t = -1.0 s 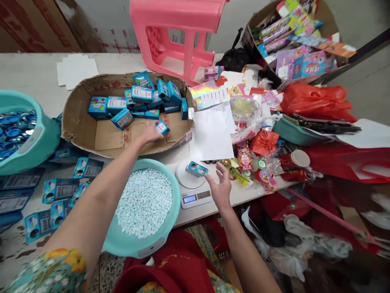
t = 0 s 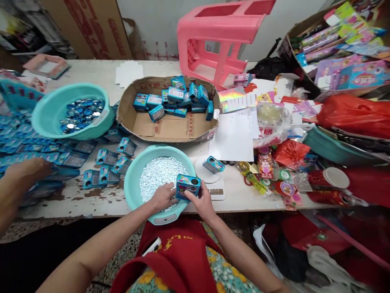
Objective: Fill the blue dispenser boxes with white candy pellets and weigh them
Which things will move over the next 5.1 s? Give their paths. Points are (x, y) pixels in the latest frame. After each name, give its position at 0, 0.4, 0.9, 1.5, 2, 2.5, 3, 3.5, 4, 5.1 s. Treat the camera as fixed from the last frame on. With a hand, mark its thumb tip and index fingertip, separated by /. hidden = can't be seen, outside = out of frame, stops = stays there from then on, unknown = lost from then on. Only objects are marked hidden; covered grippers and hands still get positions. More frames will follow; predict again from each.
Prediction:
blue candy dispenser box: (188, 186) (182, 188) (182, 193) (157, 209) (160, 198) (163, 184) (167, 179) (168, 177) (165, 179) (170, 180)
handful of white candy pellets: hidden (152, 188) (156, 185) (148, 177) (148, 176) (154, 175) (159, 174) hidden hidden hidden
left hand: (176, 198)/(176, 193) (157, 178)/(159, 180) (157, 174)/(160, 178) (146, 163)/(150, 167) (146, 164)/(150, 168) (148, 163)/(157, 168) (155, 157)/(158, 163) (156, 159)/(163, 168) (163, 166)/(167, 171) (158, 175)/(157, 178)
right hand: (186, 192)/(190, 184) (195, 179)/(183, 176) (199, 173)/(175, 175) (162, 196)/(165, 185) (168, 187)/(170, 181) (165, 188)/(164, 178) (165, 184)/(170, 173) (165, 183)/(171, 172) (163, 183)/(171, 171) (172, 185)/(175, 174)

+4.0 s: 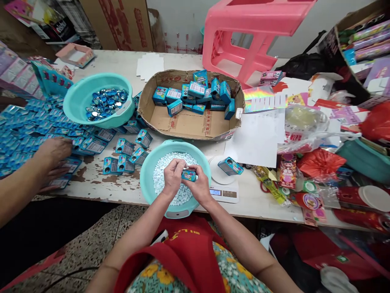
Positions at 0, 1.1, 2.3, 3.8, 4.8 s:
blue candy dispenser box: (189, 175) (192, 177) (190, 179) (276, 215) (270, 212)
left hand: (183, 162)/(187, 167) (177, 170)/(174, 172) (174, 156)/(177, 165) (223, 167)/(222, 164) (236, 154)/(231, 157)
right hand: (181, 178)/(189, 167) (189, 181)/(193, 171) (183, 184)/(188, 171) (275, 215)/(287, 211) (270, 212)/(281, 209)

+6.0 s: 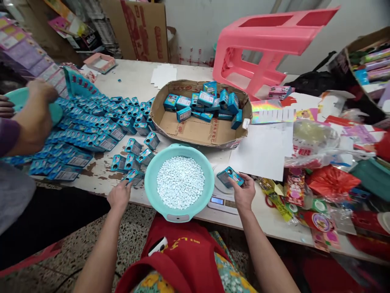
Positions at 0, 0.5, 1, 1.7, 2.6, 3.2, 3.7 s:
blue candy dispenser box: (132, 177) (134, 178) (134, 178) (141, 182) (191, 182) (170, 179) (131, 179)
right hand: (230, 178)/(240, 174) (230, 184)/(242, 177) (218, 186)/(225, 178) (173, 194)/(178, 175) (183, 188)/(189, 178) (168, 186)/(178, 169) (165, 227)/(169, 218)

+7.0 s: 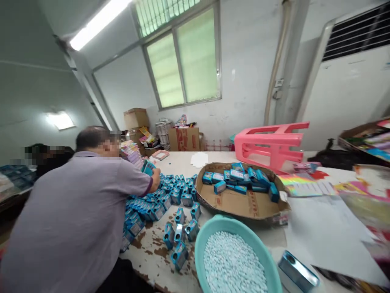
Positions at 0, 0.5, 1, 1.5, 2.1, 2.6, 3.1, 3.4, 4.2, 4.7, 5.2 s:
blue candy dispenser box: (298, 271) (298, 271) (298, 271) (298, 271) (299, 263) (251, 256) (247, 250) (245, 248) (284, 261) (305, 263) (305, 263)
blue candy dispenser box: (219, 186) (219, 186) (219, 186) (219, 186) (219, 186) (219, 186) (219, 186) (219, 186) (219, 186) (221, 180) (255, 264)

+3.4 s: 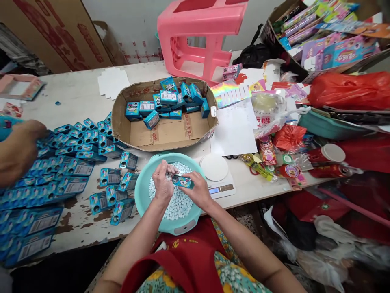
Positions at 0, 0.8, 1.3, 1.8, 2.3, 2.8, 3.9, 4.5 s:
blue candy dispenser box: (182, 181) (210, 177) (220, 164) stops
blue candy dispenser box: (151, 120) (151, 120) (150, 116) (190, 192) (197, 194) (196, 189) (180, 189) (180, 192)
left hand: (165, 161)/(169, 172) (171, 178)/(169, 175) (154, 123)/(149, 120) (183, 191)/(187, 191) (177, 192)/(173, 182) (186, 208)/(186, 203) (164, 171)/(164, 173) (163, 172)/(165, 171)
right hand: (180, 186)/(182, 177) (211, 179)/(214, 170) (226, 165)/(234, 156) (204, 203)/(194, 171) (193, 200)/(201, 191) (192, 196)/(199, 188) (172, 197)/(175, 187) (171, 197)/(175, 186)

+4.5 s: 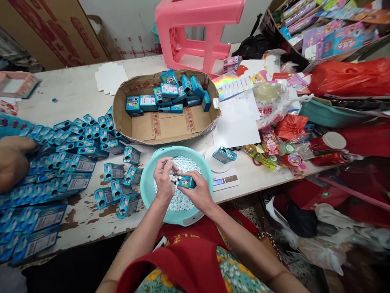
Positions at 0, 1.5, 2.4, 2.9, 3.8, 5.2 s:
blue candy dispenser box: (185, 182) (205, 172) (186, 181) (189, 181) (197, 181) (204, 179)
left hand: (171, 160)/(172, 160) (194, 197)/(193, 191) (169, 162)/(169, 165) (171, 159)/(173, 166) (180, 160)/(185, 168) (192, 176)/(192, 174)
right hand: (179, 185)/(182, 175) (199, 176)/(205, 169) (180, 189)/(182, 178) (181, 187)/(184, 177) (188, 186)/(191, 175) (192, 186)/(196, 175)

